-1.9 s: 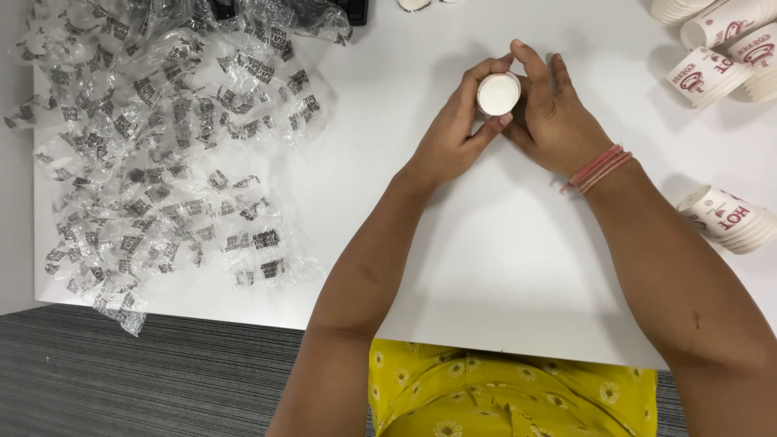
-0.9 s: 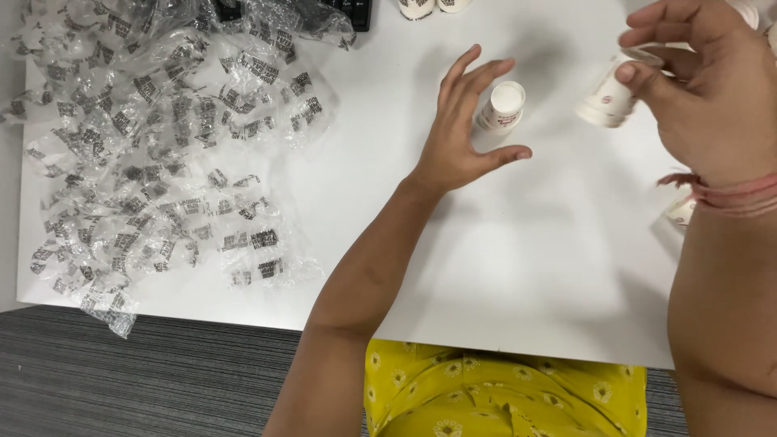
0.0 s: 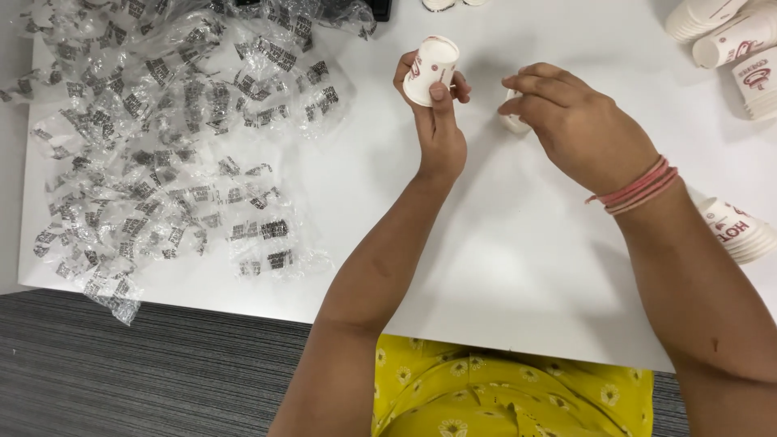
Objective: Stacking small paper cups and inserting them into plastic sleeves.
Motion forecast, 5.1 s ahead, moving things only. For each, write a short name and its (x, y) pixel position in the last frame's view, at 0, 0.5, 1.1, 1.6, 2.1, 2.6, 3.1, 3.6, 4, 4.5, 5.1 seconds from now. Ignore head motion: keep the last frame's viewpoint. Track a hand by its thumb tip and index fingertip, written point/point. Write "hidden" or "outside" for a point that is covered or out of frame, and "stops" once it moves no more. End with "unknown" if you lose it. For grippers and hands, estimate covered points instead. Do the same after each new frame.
tall stack of upside-down paper cups: (516, 112) (516, 112) (516, 112) (529, 99) (540, 109) stops
short stack of red-printed paper cups: (430, 70) (518, 100) (501, 67) (540, 82) hidden hidden hidden hidden hidden hidden hidden
short stack of red-printed paper cups: (702, 15) (702, 15) (702, 15) (702, 15) (702, 15) (599, 28) (525, 72) (515, 94) (511, 109) (456, 70) (500, 89)
left hand: (436, 86)/(428, 53) (525, 122)/(508, 65) (508, 98)/(480, 49) (529, 109)/(521, 69) (530, 131)/(506, 51) (527, 124)/(497, 37) (519, 105)/(504, 52) (530, 128)/(497, 48) (523, 134)/(511, 63) (471, 92)/(441, 35) (521, 121)/(491, 48)
right hand: (534, 114)/(510, 109) (510, 118)/(523, 62) (620, 59)/(638, 24) (521, 123)/(548, 41) (661, 67)/outside (630, 29)/outside (538, 89)/(563, 54) (523, 109)/(539, 79) (527, 130)/(524, 90) (601, 78)/(630, 28) (547, 110)/(551, 54)

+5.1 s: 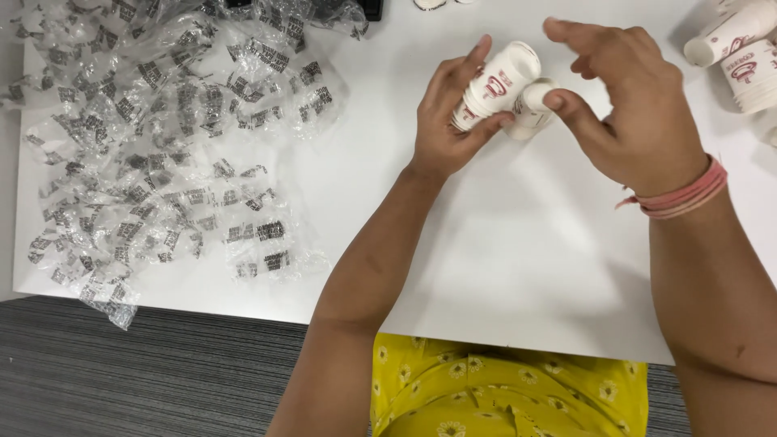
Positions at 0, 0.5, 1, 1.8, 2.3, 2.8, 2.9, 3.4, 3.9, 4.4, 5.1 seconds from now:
short stack of red-printed paper cups: (494, 86) (436, 68) (504, 115) (460, 63) (492, 87) (468, 92) (458, 79) (519, 88) (536, 84) (484, 40) (496, 65)
red-printed paper cup: hidden hidden hidden hidden hidden (607, 60) (579, 84) hidden hidden hidden hidden
left hand: (516, 118)/(485, 45) (465, 84)/(420, 26) (533, 137)/(509, 60) (471, 85)/(437, 31) (499, 120)/(475, 46) (490, 119)/(465, 46) (466, 96)/(434, 32) (524, 130)/(470, 71) (530, 126)/(505, 54) (480, 80)/(448, 38) (500, 108)/(466, 46)
right hand: (542, 107)/(545, 51) (565, 87)/(565, 40) (516, 127)/(527, 77) (563, 102)/(564, 59) (532, 138)/(529, 77) (585, 97)/(603, 45) (573, 102)/(572, 51) (529, 116)/(543, 50) (549, 94)/(575, 55) (601, 79)/(624, 24) (619, 92)/(635, 49)

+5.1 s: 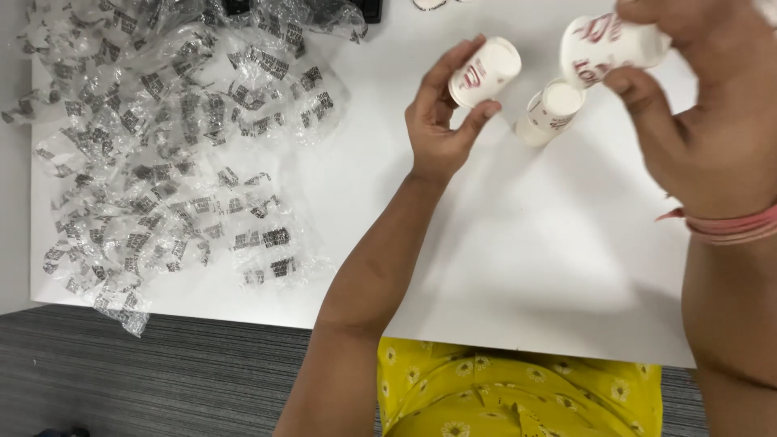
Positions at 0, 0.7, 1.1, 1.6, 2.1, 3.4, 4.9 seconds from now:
tall stack of upside-down paper cups: (549, 114) (549, 114) (549, 114) (559, 119) (533, 116) hidden hidden
short stack of red-printed paper cups: (483, 73) (509, 100) (479, 66) (522, 110) hidden hidden hidden
short stack of red-printed paper cups: outside outside outside outside outside (530, 122) (518, 132)
left hand: (500, 107)/(464, 45) (506, 129)/(493, 73) (487, 92)/(468, 50) (521, 134)/(527, 86) (520, 143)/(524, 83) (543, 151)/(518, 90) (532, 179)/(507, 107)
right hand: (620, 90)/(635, 46) (524, 127)/(530, 81) (561, 130)/(542, 94) (521, 143)/(555, 45) (636, 113)/(682, 24) (595, 120)/(622, 63) (549, 159)/(571, 95)

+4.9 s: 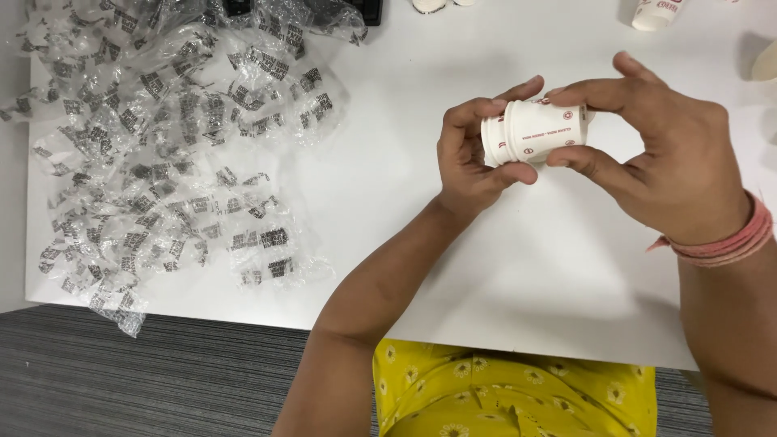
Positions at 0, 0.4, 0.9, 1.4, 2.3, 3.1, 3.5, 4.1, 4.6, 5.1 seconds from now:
tall stack of upside-down paper cups: hidden (565, 118) (565, 118) (565, 118) (565, 118) (553, 124) (545, 140) (532, 151) stops
short stack of red-printed paper cups: (516, 134) (503, 108) (512, 120) (482, 104) (536, 146) (511, 113) hidden hidden hidden hidden
short stack of red-printed paper cups: (658, 12) (658, 12) (658, 12) (658, 12) (658, 12) (658, 12) (658, 12) (736, 4) (631, 111) (480, 43)
red-printed paper cup: (549, 130) (644, 73) hidden hidden hidden hidden hidden hidden hidden hidden
red-printed paper cup: hidden hidden hidden hidden hidden hidden hidden hidden (663, 95) (556, 128)
left hand: (531, 180)/(505, 109) (505, 133)/(485, 90) (508, 168)/(488, 102) (484, 152)/(472, 79) (537, 192)/(507, 121) (534, 138)/(515, 87) (566, 158)/(554, 107) (571, 174)/(531, 78) (584, 159)/(575, 82) (485, 92)/(431, 29)
right hand: (548, 160)/(569, 97) (631, 97)/(677, 33) (573, 162)/(574, 67) (632, 114)/(663, 46) (562, 184)/(565, 131) (542, 157)/(568, 35) (671, 55)/outside (683, 43)/(719, 0) (619, 133)/(678, 64) (530, 175)/(513, 117)

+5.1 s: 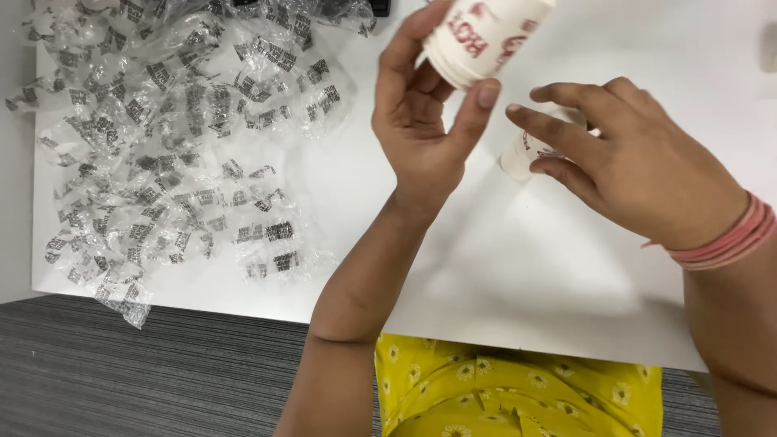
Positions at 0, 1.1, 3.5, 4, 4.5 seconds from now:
tall stack of upside-down paper cups: (534, 148) (534, 148) (580, 133) (550, 157) (550, 157)
short stack of red-printed paper cups: (486, 36) (548, 90) hidden hidden hidden
short stack of red-printed paper cups: hidden hidden hidden (679, 163) (505, 49)
left hand: (490, 89)/(437, 27) (546, 149)/(534, 54) (595, 167)/(568, 100) (619, 212)/(630, 118) (506, 107)/(454, 38)
right hand: (534, 174)/(518, 115) (567, 167)/(619, 48) unknown

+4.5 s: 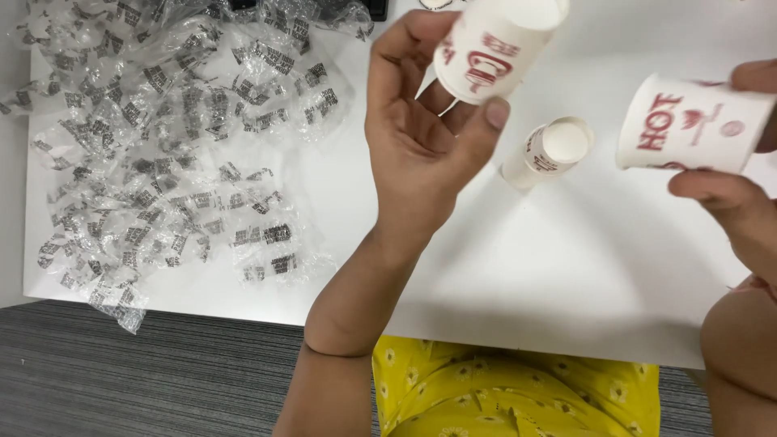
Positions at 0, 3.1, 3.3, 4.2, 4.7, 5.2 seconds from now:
short stack of red-printed paper cups: hidden (729, 156) (664, 180) (524, 85) (630, 126) (642, 141)
left hand: (499, 107)/(445, 35) (631, 253)/(606, 110) (621, 244)/(606, 148) (523, 146)/(484, 56) (592, 189)/(577, 90) (599, 202)/(590, 102)
right hand: (670, 172)/(687, 112) (752, 173)/outside (658, 227)/(696, 153) unknown

